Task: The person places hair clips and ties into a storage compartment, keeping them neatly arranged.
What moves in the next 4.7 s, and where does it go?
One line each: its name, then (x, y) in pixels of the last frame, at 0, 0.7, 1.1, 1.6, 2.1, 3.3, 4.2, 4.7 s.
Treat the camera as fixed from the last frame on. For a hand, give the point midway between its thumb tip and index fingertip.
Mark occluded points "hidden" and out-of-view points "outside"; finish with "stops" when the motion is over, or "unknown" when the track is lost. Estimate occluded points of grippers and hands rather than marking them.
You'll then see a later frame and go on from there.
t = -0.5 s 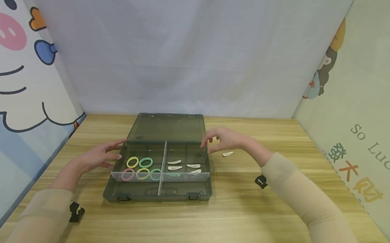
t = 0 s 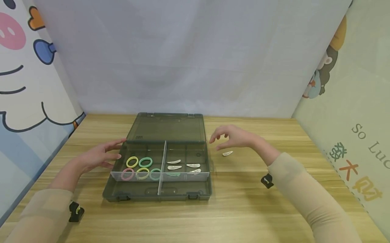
white snap hair clip: (228, 153) (228, 153) (228, 153) (226, 153) (226, 153) (223, 149) (202, 148) (194, 154)
right hand: (209, 146) (216, 145) (219, 149) (219, 151) (219, 152) (217, 148) (198, 147) (190, 151)

